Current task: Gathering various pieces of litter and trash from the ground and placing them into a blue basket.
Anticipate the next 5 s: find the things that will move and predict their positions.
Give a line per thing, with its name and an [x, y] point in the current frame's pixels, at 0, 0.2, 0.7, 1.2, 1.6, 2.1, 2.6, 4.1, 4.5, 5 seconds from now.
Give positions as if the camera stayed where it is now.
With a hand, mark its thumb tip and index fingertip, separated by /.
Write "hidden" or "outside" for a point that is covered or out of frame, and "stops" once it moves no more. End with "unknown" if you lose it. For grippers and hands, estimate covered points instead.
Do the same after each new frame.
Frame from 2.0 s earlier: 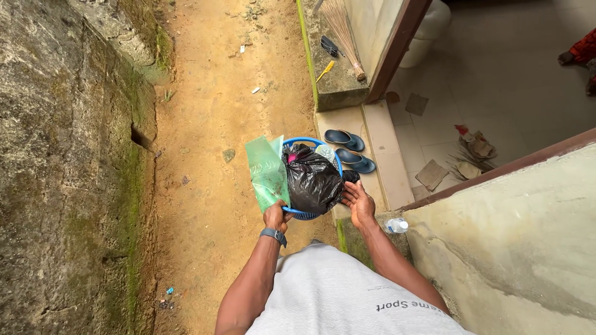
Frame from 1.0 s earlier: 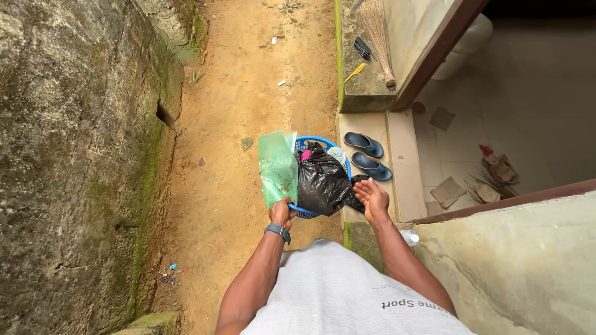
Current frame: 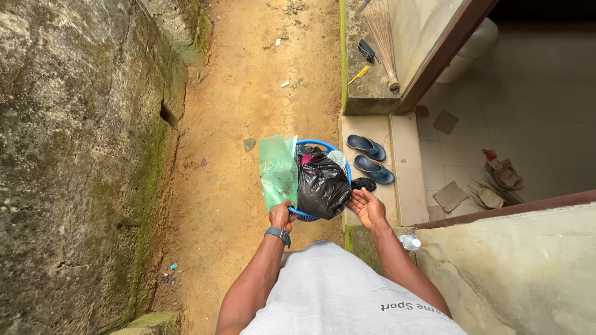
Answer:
blue plastic basket with black trash bag: [319, 180] [318, 180] [322, 178] [325, 163] [328, 166] [329, 170] [331, 177] [284, 164] [277, 152] [283, 137]
translucent green plastic folder: [278, 171] [278, 172] [283, 169] [285, 159] [289, 156] [294, 153] [296, 158] [205, 161] [195, 175] [192, 175]
left hand: [291, 203]/[287, 206] [292, 203]/[287, 207] [294, 199]/[290, 203] [302, 188]/[299, 192] [299, 188]/[296, 192] [296, 186]/[292, 189] [296, 190]/[292, 191] [208, 182]/[205, 182] [195, 193]/[193, 194] [192, 191]/[189, 194]
right hand: [363, 187]/[355, 190] [360, 188]/[353, 191] [349, 200]/[347, 193] [321, 206]/[322, 202] [364, 178]/[357, 183] [360, 180]/[358, 183] [361, 184]/[360, 185] [307, 185]/[311, 188] [295, 175]/[299, 177] [298, 160]/[302, 162]

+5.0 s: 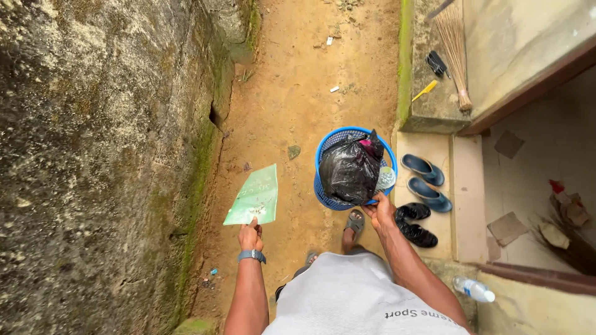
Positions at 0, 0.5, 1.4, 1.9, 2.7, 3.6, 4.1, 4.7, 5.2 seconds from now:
blue plastic basket with black trash bag: [356, 167] [378, 132] [352, 51] outside outside outside outside [401, 6] [406, 69]
translucent green plastic folder: [255, 198] [269, 164] [281, 51] outside outside outside outside outside outside
left hand: [255, 216]/[251, 218] [271, 180]/[267, 183] [280, 68]/[274, 70] outside/[288, 2] outside outside outside outside [390, 27]/[387, 20]
right hand: [373, 196]/[374, 196] [398, 159]/[399, 159] [367, 71]/[369, 74] [370, 13]/[373, 18] outside outside outside [414, 20]/[415, 26] [416, 85]/[419, 89]

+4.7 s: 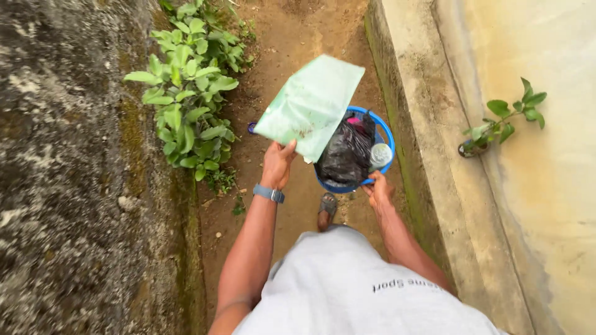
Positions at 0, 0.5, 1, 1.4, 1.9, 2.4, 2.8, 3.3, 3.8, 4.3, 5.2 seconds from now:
blue plastic basket with black trash bag: [355, 150] [357, 255] [346, 285] [349, 263] [345, 231] [336, 202] [356, 205] [385, 207] [414, 180] [431, 186] [444, 172]
translucent green plastic folder: [310, 107] [323, 278] [252, 311] [261, 288] [287, 223] [354, 217] [369, 183] [410, 180] [453, 189] [477, 172] [478, 178]
left hand: [296, 139]/[291, 127] [313, 311]/[309, 297] outside/[246, 329] [261, 307]/[254, 299] [277, 255]/[276, 248] [328, 223]/[325, 213] [342, 195]/[340, 185] [383, 187]/[379, 184] [412, 182]/[410, 175] [452, 147]/[461, 143] [520, 133]/[541, 135]
right hand: [369, 171]/[373, 172] [369, 277]/[373, 277] [367, 314]/[373, 314] [369, 286]/[374, 287] [357, 251]/[362, 253] [360, 232]/[362, 233] [376, 210]/[377, 216] [402, 208]/[400, 212] [430, 207]/[431, 211] [456, 194]/[453, 200] [461, 182]/[459, 191]

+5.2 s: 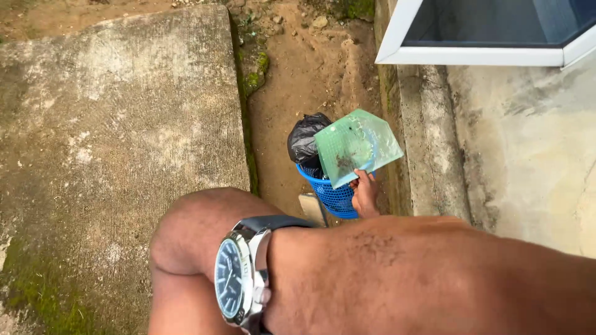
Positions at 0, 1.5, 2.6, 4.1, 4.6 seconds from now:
blue plastic basket with black trash bag: [333, 167] [332, 173] [307, 142] [290, 41] [279, 11]
translucent green plastic folder: [356, 146] [353, 152] [328, 124] [320, 23] outside
left hand: outside [319, 175]/[324, 161] [281, 167]/[276, 166] [288, 75]/[283, 75] [278, 42]/[273, 39]
right hand: [352, 161]/[357, 168] [354, 174]/[359, 176] [337, 149]/[341, 147] [327, 51]/[335, 46] [316, 20]/[319, 18]

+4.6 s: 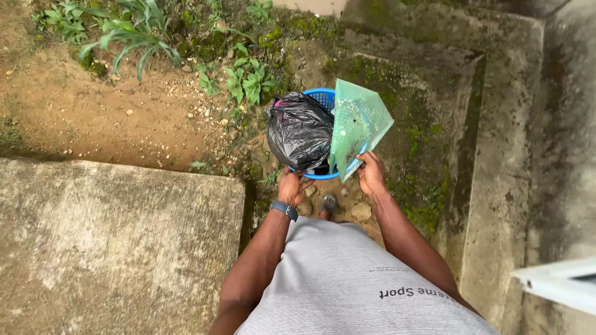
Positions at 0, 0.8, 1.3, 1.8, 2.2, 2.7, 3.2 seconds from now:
blue plastic basket with black trash bag: [317, 133] [293, 67] [295, 49] [280, 2] outside outside outside
translucent green plastic folder: [359, 123] [331, 51] [330, 33] outside outside outside outside
left hand: [306, 172]/[301, 162] [287, 111]/[281, 101] [290, 84]/[287, 77] [277, 44]/[274, 39] [269, 20]/[269, 17] outside outside
right hand: [357, 156]/[362, 155] [333, 83]/[336, 86] [332, 61]/[337, 62] [320, 17]/[322, 16] outside outside outside

